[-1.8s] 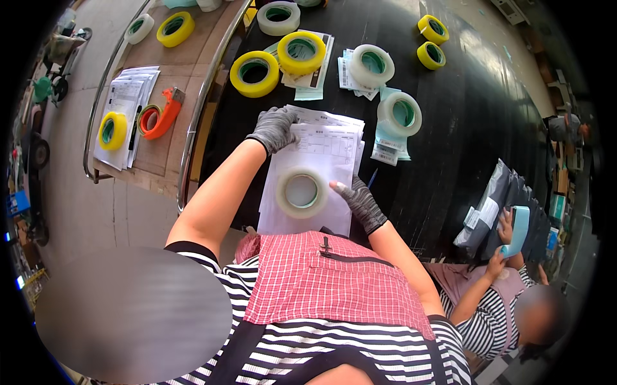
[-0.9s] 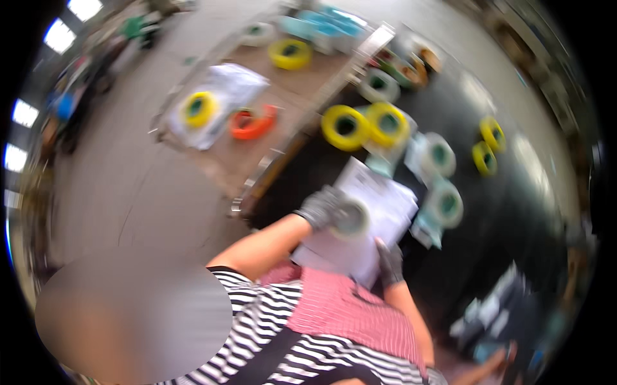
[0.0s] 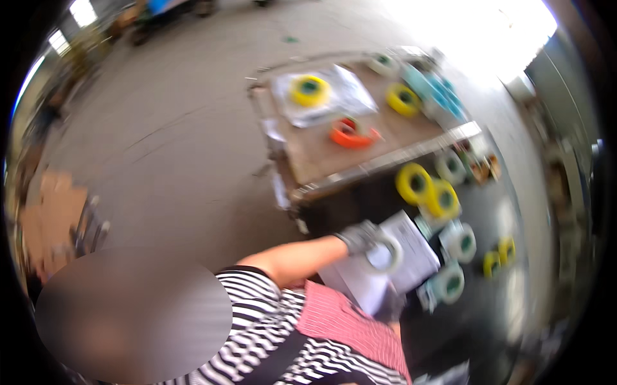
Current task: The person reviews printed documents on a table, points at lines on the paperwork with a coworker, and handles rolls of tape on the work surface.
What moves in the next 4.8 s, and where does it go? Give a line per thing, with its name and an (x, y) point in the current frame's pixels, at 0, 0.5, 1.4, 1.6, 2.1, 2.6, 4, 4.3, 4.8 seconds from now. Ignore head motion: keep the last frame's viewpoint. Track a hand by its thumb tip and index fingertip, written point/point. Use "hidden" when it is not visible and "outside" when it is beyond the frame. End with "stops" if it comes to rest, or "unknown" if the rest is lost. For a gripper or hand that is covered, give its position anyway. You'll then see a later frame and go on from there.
clear tape roll: (382, 254) (385, 237) (394, 289) (397, 291) (381, 269) (372, 262) (375, 249) stops
thick stack of printed forms: (384, 264) (396, 284) (389, 277) (391, 278) (380, 262) (371, 255) (371, 298) stops
sheaf of printed forms with photos: hidden hidden (441, 309) (441, 309) (441, 309) (420, 308) (472, 335) (470, 326) (446, 366)
left hand: (390, 263)/(394, 257) (356, 222)/(356, 209) (370, 252)/(372, 241) (372, 244)/(369, 229) (359, 242)/(361, 238) (355, 236)/(358, 232) (409, 296)/(416, 287) (405, 286)/(405, 284) (402, 293)/(408, 281)
right hand: (394, 302)/(391, 298) (390, 304)/(391, 303) (384, 293)/(385, 286) (387, 299)/(388, 289) (381, 289)/(384, 286) (392, 297)/(392, 298) (430, 336)/(429, 331) (433, 330)/(431, 326) (431, 343)/(430, 336)

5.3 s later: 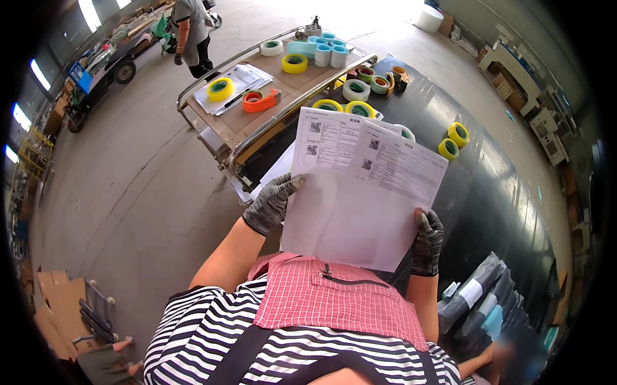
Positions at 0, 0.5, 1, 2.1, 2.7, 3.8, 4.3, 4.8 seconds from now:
clear tape roll: (302, 169) (302, 169) (302, 169) (302, 169) (302, 169) (308, 178) (339, 191) (340, 196)
sheaf of printed forms with photos: (359, 189) (355, 180) (357, 172) (351, 166) (354, 164) (355, 181) (331, 165) (323, 157)
left hand: (299, 180)/(311, 175) (297, 178)/(308, 168) (307, 178)/(318, 172) (312, 181)/(319, 183) (315, 182)/(323, 182) (298, 177)/(293, 168) (329, 187)/(324, 182) (294, 168)/(290, 156)
right hand: (419, 212)/(415, 207) (420, 204)/(415, 200) (413, 203)/(407, 199) (395, 198)/(393, 193) (394, 199)/(393, 195) (385, 216)/(387, 213) (360, 201)/(359, 205) (348, 199)/(355, 198)

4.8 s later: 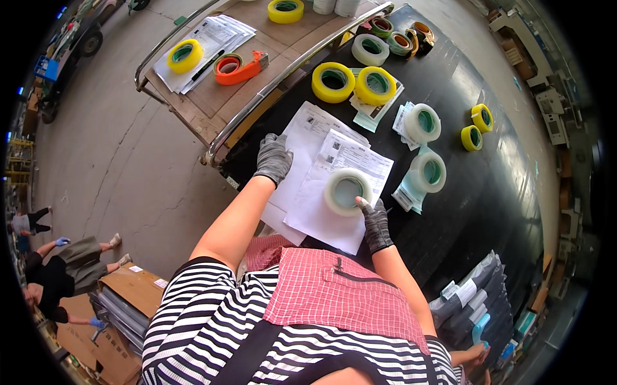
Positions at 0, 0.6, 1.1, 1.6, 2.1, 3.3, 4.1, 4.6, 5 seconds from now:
clear tape roll: (347, 192) (348, 192) (347, 192) (339, 188) (351, 194) (346, 193) (317, 166) stops
sheaf of printed forms with photos: (339, 191) (339, 188) (341, 185) (330, 180) (318, 192) (345, 179) (314, 159) (328, 170) (328, 170)
single printed sheet: hidden hidden hidden hidden hidden hidden (229, 138) (249, 163) (350, 202)
blue pen: hidden hidden hidden hidden hidden (384, 214) (384, 214) (368, 221) (392, 233)
left hand: (289, 153)/(283, 136) (306, 142)/(301, 127) (307, 131)/(302, 119) (300, 126)/(298, 121) (324, 126)/(320, 119) (308, 131)/(301, 118) (206, 123)/(205, 114) (217, 156)/(220, 136) (334, 159)/(333, 153)
right hand: (358, 199)/(364, 192) (358, 200)/(365, 194) (356, 200)/(363, 193) (350, 196)/(355, 188) (366, 201)/(368, 192) (355, 202)/(363, 196) (327, 175)/(331, 175) (368, 221)/(381, 213) (391, 232)/(387, 226)

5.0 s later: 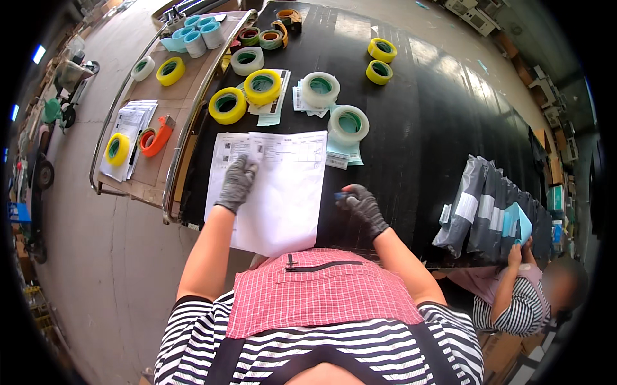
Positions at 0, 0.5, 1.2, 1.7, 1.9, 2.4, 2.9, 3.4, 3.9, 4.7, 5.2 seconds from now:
single printed sheet: (281, 191) (286, 192) (286, 189) (252, 188) (234, 187) (131, 157) (110, 153) (120, 144) (118, 139) stops
blue pen: (342, 195) (335, 179) (330, 179) (329, 196) (324, 194) stops
yellow tape roll: (117, 149) (117, 149) (117, 149) (117, 149) (117, 149) (102, 155) (99, 144) (92, 140) (113, 140) (107, 146) (107, 146)
left hand: (251, 165)/(248, 161) (261, 169)/(256, 163) (261, 168)/(257, 165) (232, 167)/(224, 161) (213, 165)/(208, 160) (128, 153)/(124, 147) (110, 157)/(108, 150) (104, 154)/(98, 145) (128, 145)/(127, 131) (235, 197)/(223, 179) (235, 182)/(230, 177)
right hand: (344, 196)/(338, 193) (326, 176)/(326, 174) (319, 181)/(318, 178) (335, 192)/(328, 170) (302, 173)/(304, 161) (189, 143)/(191, 146) (151, 138)/(153, 141) (148, 162)/(151, 156) (146, 150)/(149, 146) (292, 213)/(294, 208) (222, 315)/(177, 294)

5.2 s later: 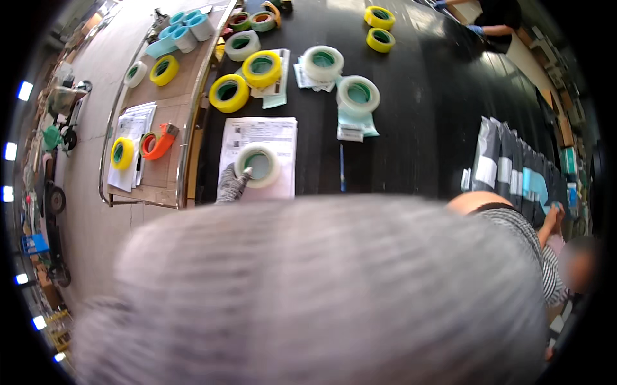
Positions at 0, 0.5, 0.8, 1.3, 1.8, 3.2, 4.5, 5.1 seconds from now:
clear tape roll: (256, 166) (244, 168) (240, 172) (257, 157) (241, 169) (233, 169) stops
sheaf of printed forms with photos: (258, 162) (258, 162) (258, 162) (260, 157) (256, 164) (247, 154) (249, 157) (252, 158)
left hand: (247, 168)/(241, 164) (247, 172)/(236, 167) (252, 173)/(244, 168) (247, 178)/(239, 171) (248, 182)/(239, 171) (239, 168)/(234, 162) (239, 176)/(236, 172) unknown
right hand: (246, 313)/(194, 297) (278, 123)/(268, 107) (296, 137)/(307, 125) (286, 136)/(293, 124) (295, 144)/(300, 146) (279, 175)/(278, 175) (296, 144)/(304, 127) (300, 136)/(306, 134)

